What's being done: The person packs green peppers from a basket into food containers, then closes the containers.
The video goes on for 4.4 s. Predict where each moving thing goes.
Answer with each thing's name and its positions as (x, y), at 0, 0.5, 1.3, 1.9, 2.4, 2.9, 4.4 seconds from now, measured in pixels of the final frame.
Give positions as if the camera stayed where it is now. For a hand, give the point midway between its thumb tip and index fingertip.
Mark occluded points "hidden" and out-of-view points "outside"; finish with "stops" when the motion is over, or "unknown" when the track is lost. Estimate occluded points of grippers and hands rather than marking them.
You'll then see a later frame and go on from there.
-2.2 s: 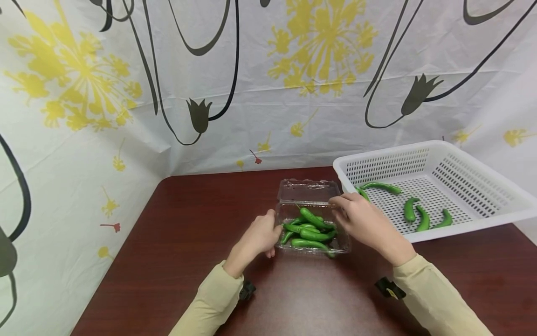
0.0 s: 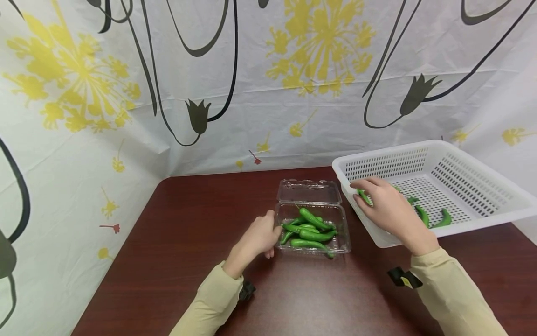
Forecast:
right hand: (357, 191) (361, 190) (370, 188) (375, 186) (379, 185) (384, 185) (399, 185)

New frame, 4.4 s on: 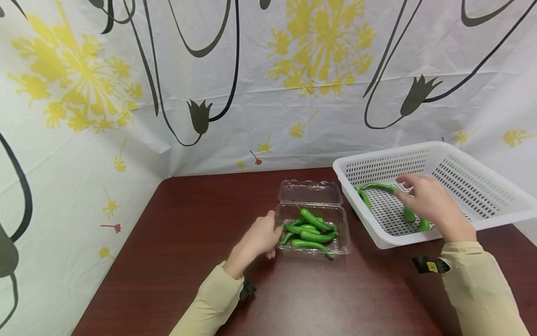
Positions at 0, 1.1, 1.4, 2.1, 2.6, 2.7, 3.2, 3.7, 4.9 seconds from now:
right hand: (400, 186) (404, 190) (404, 191) (406, 194) (409, 201) (409, 202) (408, 207) (407, 210) (406, 219)

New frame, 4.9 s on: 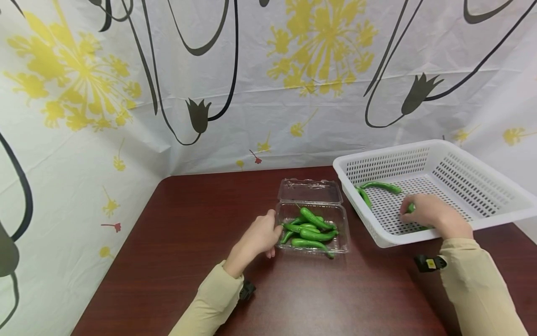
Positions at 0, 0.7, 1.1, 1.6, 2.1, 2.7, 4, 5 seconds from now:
green pepper: (411, 207) (409, 198) (408, 196) (408, 194) (407, 192) (406, 190) (402, 186) (396, 182)
right hand: (406, 218) (411, 207) (413, 203) (415, 200) (416, 198) (416, 195) (412, 191) (407, 187)

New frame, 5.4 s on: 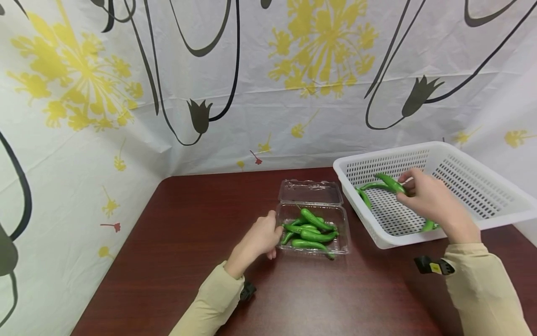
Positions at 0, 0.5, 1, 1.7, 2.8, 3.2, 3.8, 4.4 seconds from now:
green pepper: (392, 183) (386, 181) (380, 181) (367, 181) (353, 188) (349, 190) (342, 193) (335, 198)
right hand: (404, 188) (401, 187) (395, 188) (383, 189) (368, 195) (364, 196) (359, 199) (352, 204)

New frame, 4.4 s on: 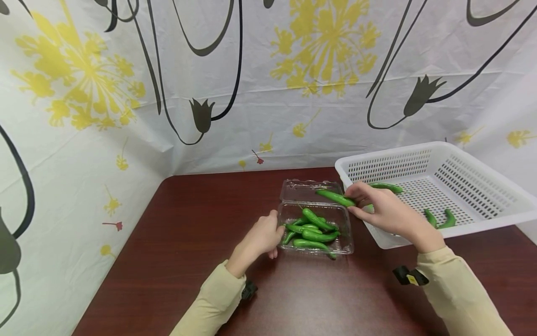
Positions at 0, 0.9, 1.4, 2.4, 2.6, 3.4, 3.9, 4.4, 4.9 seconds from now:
green pepper: (336, 198) (328, 206) (325, 209) (320, 217) (320, 218) (316, 223) (314, 227) stops
right hand: (353, 204) (344, 211) (340, 214) (335, 219) (334, 220) (329, 226) (326, 229) stops

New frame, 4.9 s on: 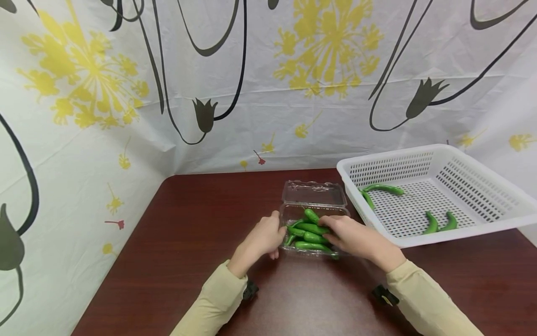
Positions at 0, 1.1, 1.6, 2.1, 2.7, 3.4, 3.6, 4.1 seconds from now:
right hand: (324, 230) (326, 229) (326, 229) (327, 228) (334, 221) (337, 214) (344, 209) (355, 203)

